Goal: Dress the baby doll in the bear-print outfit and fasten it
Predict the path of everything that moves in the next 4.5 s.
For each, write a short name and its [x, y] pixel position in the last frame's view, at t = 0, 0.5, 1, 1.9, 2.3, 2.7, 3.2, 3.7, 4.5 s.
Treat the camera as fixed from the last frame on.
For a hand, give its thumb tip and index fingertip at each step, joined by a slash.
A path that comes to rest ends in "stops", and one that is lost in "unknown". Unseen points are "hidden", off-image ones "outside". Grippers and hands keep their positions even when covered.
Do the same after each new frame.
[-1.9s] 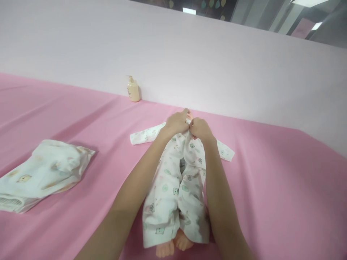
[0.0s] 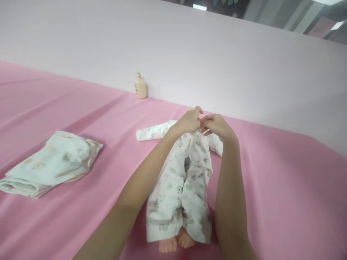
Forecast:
left hand: [197, 122]/[203, 116] [190, 140]/[196, 132] [189, 145]/[194, 136] [191, 140]/[194, 131] [191, 139]/[196, 130] [191, 134]/[196, 124] [200, 130]/[208, 121] [192, 132]/[185, 131] [184, 127]/[183, 129]
right hand: [201, 124]/[199, 125] [192, 142]/[193, 142] [193, 144]/[194, 143] [193, 142]/[192, 140] [194, 141]/[194, 139] [195, 138]/[197, 139] [196, 135]/[196, 126] [201, 134]/[198, 127] [212, 133]/[200, 130]

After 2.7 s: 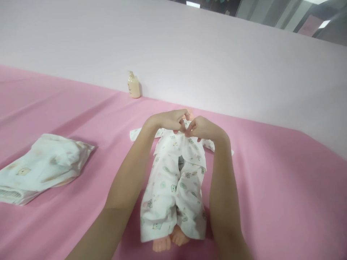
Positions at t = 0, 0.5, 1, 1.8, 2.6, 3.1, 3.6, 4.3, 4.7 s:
white baby pants with green print: [174, 194] [174, 194] [174, 194] [174, 194] [176, 186] [177, 184] [177, 199] [175, 207] [175, 226]
left hand: [184, 133]/[190, 122] [192, 129]/[200, 119] [185, 131]/[179, 130] [177, 126]/[176, 128] [184, 127]/[184, 117] [184, 141]/[183, 131] [175, 177]/[173, 164] [170, 237]/[168, 184] outside/[168, 216]
right hand: [188, 137]/[190, 138] [189, 134]/[189, 125] [194, 132]/[191, 125] [205, 131]/[194, 129] [184, 123]/[181, 122] [182, 139]/[186, 133] [185, 178]/[187, 165] [176, 225]/[192, 183] [183, 238]/[192, 205]

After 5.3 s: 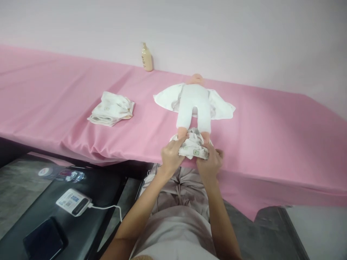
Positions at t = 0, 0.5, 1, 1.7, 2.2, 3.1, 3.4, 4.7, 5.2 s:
white baby pants with green print: [192, 144] [189, 175] [179, 221] [206, 176] [192, 178] [186, 179] [196, 191] [232, 175] [228, 165]
left hand: [185, 146]/[186, 138] [189, 177]/[190, 162] unknown
right hand: [205, 150]/[202, 146] [199, 195]/[201, 179] [233, 245]/[226, 243] [256, 169]/[239, 174] [227, 180]/[248, 192] [197, 198]/[197, 184] [214, 200]/[210, 199] unknown

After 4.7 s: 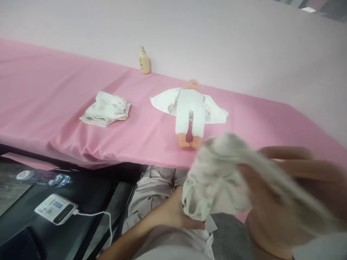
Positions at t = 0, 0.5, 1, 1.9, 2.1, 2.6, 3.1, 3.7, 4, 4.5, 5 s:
white baby pants with green print: [225, 177] [223, 168] [190, 190] [133, 97] [134, 98] [129, 100] [123, 99] stops
left hand: [203, 233]/[206, 192] [195, 208]/[201, 197] [178, 182]/[189, 187] [141, 87]/[140, 91] [147, 82]/[146, 89] [136, 92]/[126, 91] [128, 88]/[114, 80] [142, 97]/[138, 93] [165, 98]/[168, 93] [174, 94]/[172, 95] [162, 95]/[165, 95]

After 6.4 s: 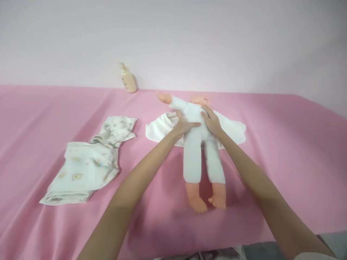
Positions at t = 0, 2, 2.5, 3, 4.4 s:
baby doll: [201, 135] [146, 123] [144, 124] hidden [172, 257]
white baby shirt with green print: [196, 130] [196, 130] [196, 130] [204, 135] outside
left hand: [203, 122]/[178, 108] [140, 110]/[117, 104] [138, 113]/[138, 114] unknown

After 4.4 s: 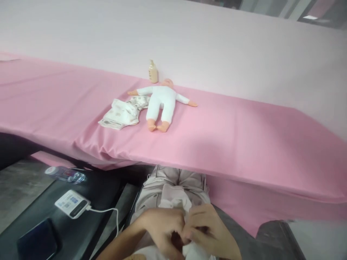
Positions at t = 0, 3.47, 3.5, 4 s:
white baby shirt with green print: [183, 220] [191, 219] [192, 217] [195, 201]
left hand: outside/[174, 248] [185, 203]/[174, 206] [186, 198]/[176, 201] [188, 195]/[184, 190]
right hand: [185, 242]/[186, 246] [227, 206]/[218, 211] [225, 201]/[216, 205] [212, 197]/[212, 204]

